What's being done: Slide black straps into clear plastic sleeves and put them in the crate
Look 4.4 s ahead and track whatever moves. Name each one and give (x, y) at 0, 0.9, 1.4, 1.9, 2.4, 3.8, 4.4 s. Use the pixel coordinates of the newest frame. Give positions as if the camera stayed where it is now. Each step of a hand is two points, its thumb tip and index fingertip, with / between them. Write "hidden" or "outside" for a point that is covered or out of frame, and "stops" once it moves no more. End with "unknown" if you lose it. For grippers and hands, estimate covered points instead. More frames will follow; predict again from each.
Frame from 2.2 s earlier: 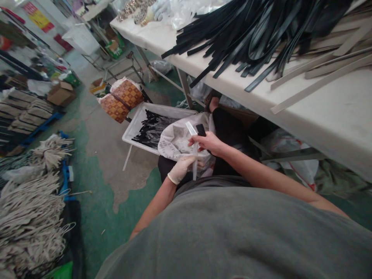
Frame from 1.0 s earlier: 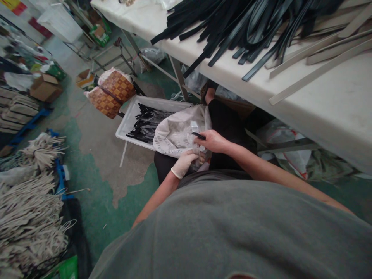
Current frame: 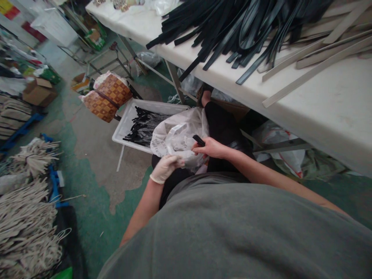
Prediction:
black strap: (199, 141) (188, 153) (190, 150) (192, 152) (190, 156) (187, 161) (181, 165)
black strap: hidden hidden hidden hidden hidden (201, 160) (194, 163)
clear plastic sleeve: (179, 153) (165, 156) (165, 163) (167, 164) (166, 160) (156, 165) (153, 168)
left hand: (175, 155)/(177, 158) (179, 159)/(180, 157) (182, 166)/(182, 154) (191, 174)/(189, 157) (178, 159)/(178, 161) (165, 158)/(167, 161) (164, 159)/(166, 161)
right hand: (192, 152)/(192, 152) (181, 159)/(185, 160) (183, 161)/(188, 164) (187, 163)/(191, 164) (188, 168)/(188, 169) (196, 166)/(205, 171) (191, 168)/(198, 171)

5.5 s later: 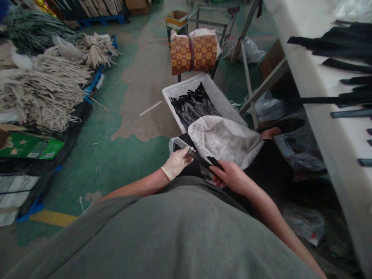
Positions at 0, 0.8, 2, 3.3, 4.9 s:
black strap: (201, 160) (205, 160) (216, 164) (248, 167) (229, 127)
black strap: (216, 164) (219, 163) (247, 178) (289, 171) (313, 144)
clear plastic sleeve: (177, 143) (183, 143) (187, 141) (235, 167) (221, 122)
left hand: (192, 147)/(192, 151) (199, 151)/(202, 153) (197, 146)/(200, 148) (222, 169)/(229, 165) (213, 105)/(211, 102)
right hand: (208, 166)/(212, 175) (208, 162)/(212, 170) (234, 178)/(230, 178) (273, 171)/(260, 152) (300, 135)/(290, 134)

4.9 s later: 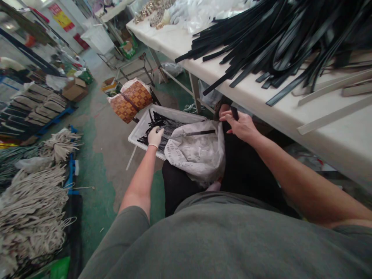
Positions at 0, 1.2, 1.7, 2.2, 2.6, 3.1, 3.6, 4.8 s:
black strap: (189, 134) (168, 143) (143, 107) hidden hidden hidden hidden hidden
black strap: (235, 113) (247, 148) (244, 148) (247, 148) (248, 146) (216, 158) (199, 151) (208, 157)
clear plastic sleeve: (180, 135) (167, 142) (142, 104) hidden hidden hidden hidden hidden
clear plastic sleeve: hidden hidden hidden hidden (181, 148) (196, 173) (196, 160) (190, 161)
left hand: (164, 129)/(162, 127) (167, 131)/(170, 135) (137, 83)/(141, 91) (195, 138)/(190, 140) (182, 148)/(182, 150) (190, 169)/(189, 170) (199, 171)/(199, 169) (194, 160)/(193, 158)
right hand: (222, 114)/(220, 115) (236, 145)/(232, 146) (234, 146)/(229, 147) (236, 145)/(231, 146) (238, 143)/(232, 145) (207, 162)/(208, 170) (193, 159)/(193, 162) (200, 172)/(196, 159)

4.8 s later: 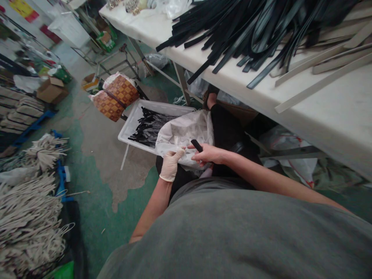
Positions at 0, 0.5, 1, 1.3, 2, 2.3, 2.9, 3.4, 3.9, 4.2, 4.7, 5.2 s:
black strap: hidden hidden (193, 158) (195, 161) (180, 162) (171, 169) (173, 168) (175, 166) (180, 166) (184, 162) (187, 165) (175, 160)
black strap: (197, 146) (195, 150) (204, 153) (213, 159) (191, 160) (178, 166) (183, 164) (183, 162) (201, 162) (210, 159) (214, 162) (192, 158)
clear plastic sleeve: (180, 151) (161, 152) (161, 155) (164, 155) (155, 160) (146, 172) (148, 174) (149, 172) (148, 168) (157, 167) (159, 165) (164, 160)
left hand: (184, 150)/(183, 148) (192, 156)/(190, 152) (179, 150)/(176, 156) (175, 150)/(177, 154) (170, 157)/(172, 161) (161, 167)/(166, 166) (161, 167)/(169, 165) (165, 164)/(173, 162) (159, 162)/(164, 160) (169, 162)/(173, 160) (171, 163)/(174, 164) (183, 161)/(187, 161)
right hand: (191, 161)/(186, 149) (188, 159)/(189, 155) (199, 158)/(203, 164) (205, 161)/(211, 167) (189, 165)/(195, 168) (177, 170)/(184, 174) (180, 167)/(188, 171) (179, 167)/(189, 172) (191, 168)/(199, 172) (198, 163)/(194, 156) (206, 171)/(212, 170) (185, 162)/(187, 160)

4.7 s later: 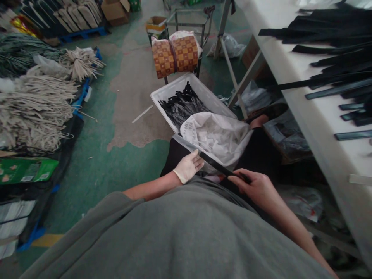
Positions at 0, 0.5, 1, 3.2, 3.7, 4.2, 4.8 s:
black strap: (213, 162) (204, 150) (210, 152) (211, 85) hidden hidden hidden
black strap: (244, 177) (220, 159) (235, 162) (284, 110) (273, 180) (267, 166) (235, 150)
clear plastic sleeve: (185, 143) (193, 143) (201, 146) (206, 81) hidden hidden hidden
clear plastic sleeve: hidden hidden hidden hidden hidden (205, 132) (219, 161)
left hand: (197, 149)/(199, 152) (213, 155)/(214, 158) (211, 153)/(217, 155) (200, 81)/(195, 83) (209, 137)/(203, 134) (204, 133)/(208, 132) (212, 163)/(216, 157)
right hand: (232, 179)/(233, 182) (212, 157)/(212, 157) (224, 160)/(220, 159) (274, 107)/(270, 112) (266, 171)/(258, 168) (257, 160)/(248, 161) (221, 151)/(219, 157)

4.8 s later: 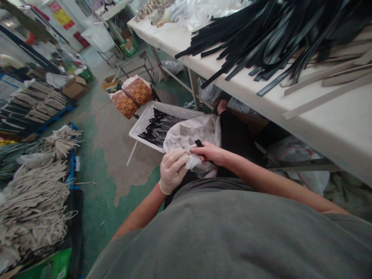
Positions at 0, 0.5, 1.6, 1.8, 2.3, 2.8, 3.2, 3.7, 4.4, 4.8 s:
black strap: (199, 144) (202, 137) (206, 154) (200, 152) (160, 160) (180, 168) (182, 164) (185, 162) (175, 160) (200, 169)
clear plastic sleeve: (192, 160) (199, 151) (197, 147) (175, 143) (114, 156) (160, 168) (160, 166) (156, 166) (162, 160) (191, 170)
left hand: (186, 165)/(189, 158) (206, 161)/(207, 163) (204, 147)/(206, 150) (186, 143)/(187, 144) (139, 157)/(143, 154) (173, 164)/(176, 164) (176, 160)/(180, 160) (171, 158)/(175, 156) (181, 157)/(185, 155) (152, 164)/(158, 159)
right hand: (189, 151)/(192, 156) (194, 142)/(193, 147) (200, 160)/(201, 163) (209, 160)/(203, 152) (182, 162)/(181, 163) (186, 166)/(193, 170) (190, 165)/(184, 160) (191, 168)/(184, 161) (187, 159)/(182, 163) (217, 157)/(215, 161)

